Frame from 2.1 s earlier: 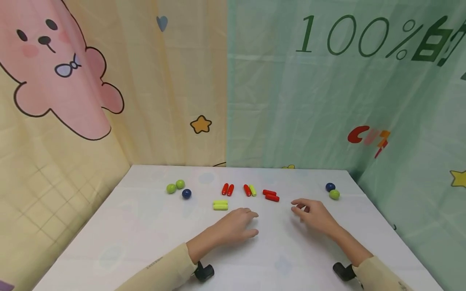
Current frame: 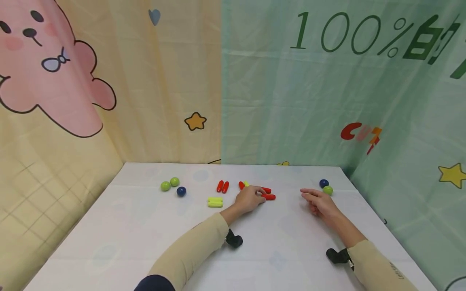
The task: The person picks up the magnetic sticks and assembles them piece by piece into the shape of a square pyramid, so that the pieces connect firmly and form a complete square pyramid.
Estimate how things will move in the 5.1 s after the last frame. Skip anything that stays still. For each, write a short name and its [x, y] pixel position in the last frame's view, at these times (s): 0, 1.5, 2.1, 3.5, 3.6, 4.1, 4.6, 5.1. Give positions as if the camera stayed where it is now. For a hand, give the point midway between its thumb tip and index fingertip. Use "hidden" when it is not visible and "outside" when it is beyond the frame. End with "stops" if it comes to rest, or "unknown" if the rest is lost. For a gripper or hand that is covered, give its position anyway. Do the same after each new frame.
red magnetic stick: [269, 197] [269, 207] [269, 209] [269, 208] [269, 208] [269, 208] [270, 207] [274, 207]
green magnetic ball: [328, 191] [328, 191] [327, 190] [305, 201] [302, 201] [292, 204] [284, 206] [284, 207]
left hand: [265, 198] [264, 209] [264, 211] [264, 210] [264, 210] [264, 210] [265, 209] [268, 208]
right hand: [301, 193] [329, 186] [328, 191] [305, 202] [303, 202] [293, 205] [284, 207] [284, 207]

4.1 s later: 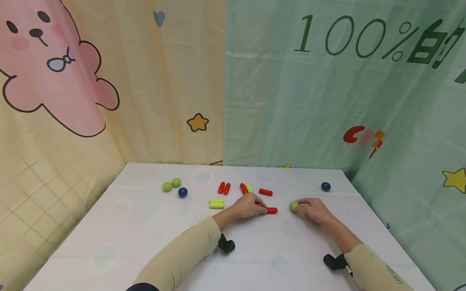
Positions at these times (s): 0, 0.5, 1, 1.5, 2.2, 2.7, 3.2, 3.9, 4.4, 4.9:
left hand: [265, 212] [266, 211] [270, 211] [265, 208] [237, 205] [210, 197] [189, 190] [180, 192] [181, 193] [186, 192]
right hand: [294, 208] [286, 209] stops

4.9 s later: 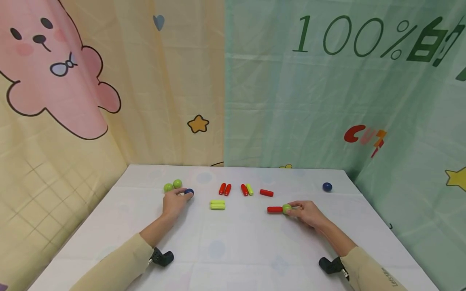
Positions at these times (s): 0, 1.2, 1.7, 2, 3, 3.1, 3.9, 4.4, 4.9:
red magnetic stick: [275, 209] [275, 209] [275, 209] [275, 209] [275, 210] [275, 209] [281, 216] [284, 217] [285, 216]
dark blue magnetic ball: [189, 193] [236, 206] [251, 210] [254, 210] [263, 209] [263, 210] [276, 227] [287, 230] [289, 229]
left hand: [187, 193] [236, 205] [251, 210] [254, 210] [262, 210] [262, 211] [275, 229] [284, 236] [286, 233]

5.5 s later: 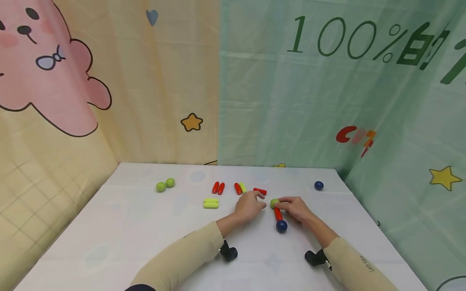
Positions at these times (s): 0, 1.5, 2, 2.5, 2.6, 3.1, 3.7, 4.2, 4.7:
red magnetic stick: [260, 191] [262, 197] [264, 202] stops
left hand: [264, 203] [261, 200] [262, 207] [265, 207] [265, 207] [260, 203] [239, 195] [212, 189] [190, 187]

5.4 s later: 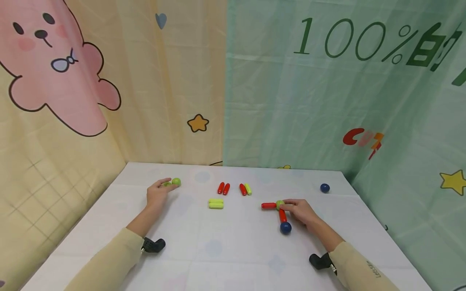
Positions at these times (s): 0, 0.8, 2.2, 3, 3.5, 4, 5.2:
green magnetic ball: [166, 185] [167, 187] [177, 188] [202, 192] [221, 197] [236, 202] [257, 206]
left hand: [170, 183] [166, 187] [174, 188] [202, 192] [221, 197] [237, 202] [258, 206]

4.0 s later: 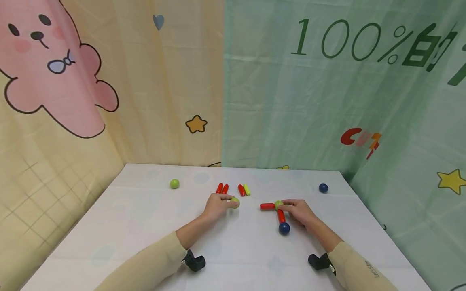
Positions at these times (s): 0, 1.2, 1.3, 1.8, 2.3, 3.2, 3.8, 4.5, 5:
red magnetic stick: [281, 216] [281, 216] [281, 216] [281, 216] [281, 216] [280, 220] [274, 222] stops
green magnetic ball: [279, 205] [279, 206] [279, 206] [279, 205] [279, 205] [284, 210] [285, 218] [286, 223] [286, 223]
dark blue magnetic ball: [284, 228] [284, 228] [284, 228] [284, 228] [285, 229] [275, 231] [263, 226] stops
red magnetic stick: [267, 206] [267, 206] [267, 206] [267, 206] [267, 206] [273, 205] [277, 208] [281, 211] [281, 212]
green magnetic ball: [234, 203] [256, 206] [255, 207] [256, 206] [256, 206] [262, 200] [271, 199] [277, 202] [277, 202]
left hand: [236, 203] [257, 206] [257, 206] [258, 205] [282, 234] [274, 234] [262, 228] stops
right hand: [279, 206] [279, 205] [279, 205] [278, 205] [278, 205] [284, 213] [285, 221] [286, 212] [276, 202]

